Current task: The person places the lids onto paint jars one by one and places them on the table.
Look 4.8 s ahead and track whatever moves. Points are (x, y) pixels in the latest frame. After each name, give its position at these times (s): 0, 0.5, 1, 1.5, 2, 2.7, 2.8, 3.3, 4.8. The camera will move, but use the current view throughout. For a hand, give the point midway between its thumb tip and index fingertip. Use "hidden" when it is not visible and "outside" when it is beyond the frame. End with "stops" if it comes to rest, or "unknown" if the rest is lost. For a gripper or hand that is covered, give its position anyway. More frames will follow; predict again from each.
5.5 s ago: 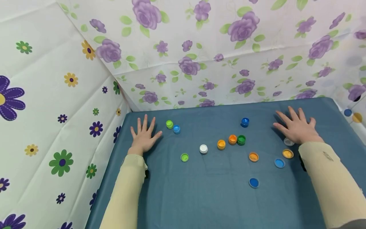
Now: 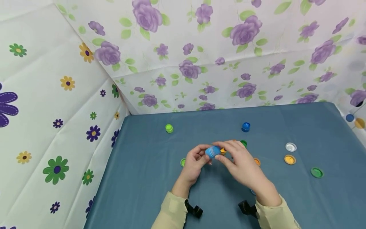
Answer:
light blue paint jar: (210, 153) (212, 154) (210, 153) (211, 153) (212, 152) (211, 155) (211, 156) (202, 151) (198, 129)
light blue lid: (216, 151) (217, 153) (216, 152) (218, 153) (218, 152) (217, 153) (216, 154) (204, 147) (198, 127)
left hand: (208, 151) (210, 153) (209, 151) (210, 152) (211, 151) (212, 154) (212, 154) (203, 148) (196, 129)
right hand: (211, 150) (223, 152) (212, 151) (219, 149) (212, 151) (211, 151) (210, 153) (216, 152) (241, 153)

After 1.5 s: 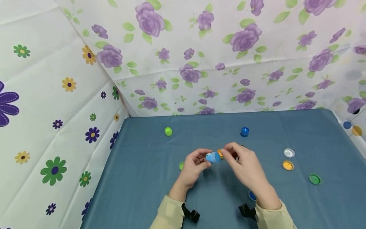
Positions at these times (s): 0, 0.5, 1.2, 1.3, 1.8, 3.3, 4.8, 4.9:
light blue paint jar: (210, 157) (211, 156) (210, 158) (210, 159) (201, 154) (197, 133) stops
light blue lid: (217, 156) (217, 156) (216, 157) (215, 158) (203, 151) (197, 131) stops
left hand: (209, 156) (210, 155) (210, 158) (211, 157) (202, 151) (196, 132) (165, 132) (165, 131)
right hand: (218, 153) (211, 155) (210, 155) (209, 156) (214, 156) (240, 157) (226, 166) (226, 166)

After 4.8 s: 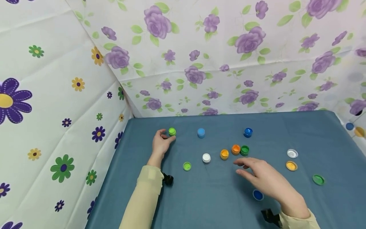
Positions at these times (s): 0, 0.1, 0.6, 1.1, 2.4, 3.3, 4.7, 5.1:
lime green paint jar: (172, 132) (172, 132) (172, 132) (164, 134) (170, 148) (178, 150) (215, 153) (215, 154)
lime green lid: (187, 166) (187, 166) (187, 166) (187, 166) (187, 166) (201, 174) (222, 150) (221, 153)
left hand: (169, 132) (169, 131) (171, 132) (165, 135) (168, 147) (176, 148) (211, 150) (212, 152)
right hand: (230, 165) (231, 166) (229, 167) (225, 168) (181, 167) (194, 172) (216, 148) (216, 152)

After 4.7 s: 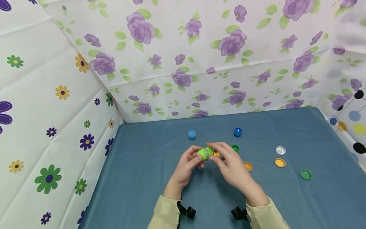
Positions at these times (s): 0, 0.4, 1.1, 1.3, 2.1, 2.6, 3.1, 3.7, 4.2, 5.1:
lime green paint jar: (203, 154) (203, 156) (203, 158) (204, 160) (203, 158) (202, 159) (203, 161) (206, 163) (207, 165) (207, 168)
lime green lid: (209, 151) (209, 154) (208, 156) (208, 159) (208, 156) (207, 157) (208, 159) hidden hidden (215, 165)
left hand: (200, 152) (201, 153) (203, 157) (203, 159) (202, 156) (199, 157) (200, 158) (205, 165) (207, 166) (210, 165)
right hand: (205, 150) (205, 153) (204, 156) (207, 159) (212, 149) (203, 156) (202, 156) (208, 161) (208, 161) (209, 165)

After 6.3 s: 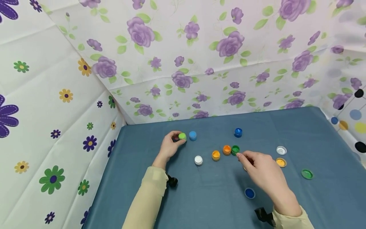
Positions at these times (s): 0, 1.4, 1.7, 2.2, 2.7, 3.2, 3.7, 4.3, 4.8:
white paint jar: (198, 160) (198, 160) (198, 160) (198, 160) (198, 160) (198, 160) (195, 157) (204, 154) (206, 155)
left hand: (181, 136) (179, 135) (178, 135) (181, 147) (194, 160) (196, 159) (194, 157) (203, 154) (204, 154)
right hand: (234, 159) (235, 158) (237, 162) (245, 163) (264, 156) (265, 156) (275, 150) (275, 149) (277, 147)

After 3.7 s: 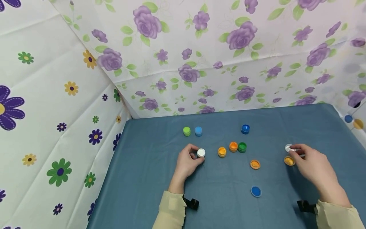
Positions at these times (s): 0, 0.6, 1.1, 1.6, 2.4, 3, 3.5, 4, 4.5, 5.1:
white paint jar: (201, 153) (211, 151) (213, 152) (215, 152) (220, 158) (220, 159) (220, 160) (220, 163) (219, 161) (218, 161)
white lid: (290, 148) (290, 149) (292, 148) (261, 147) (229, 155) (226, 159) (227, 161) (228, 161) (225, 160) (223, 160)
left hand: (200, 154) (210, 151) (210, 151) (212, 151) (218, 156) (218, 157) (218, 159) (220, 162) (218, 159) (217, 159)
right hand: (284, 148) (283, 147) (286, 145) (255, 143) (223, 152) (222, 156) (222, 159) (223, 164) (224, 152) (221, 161)

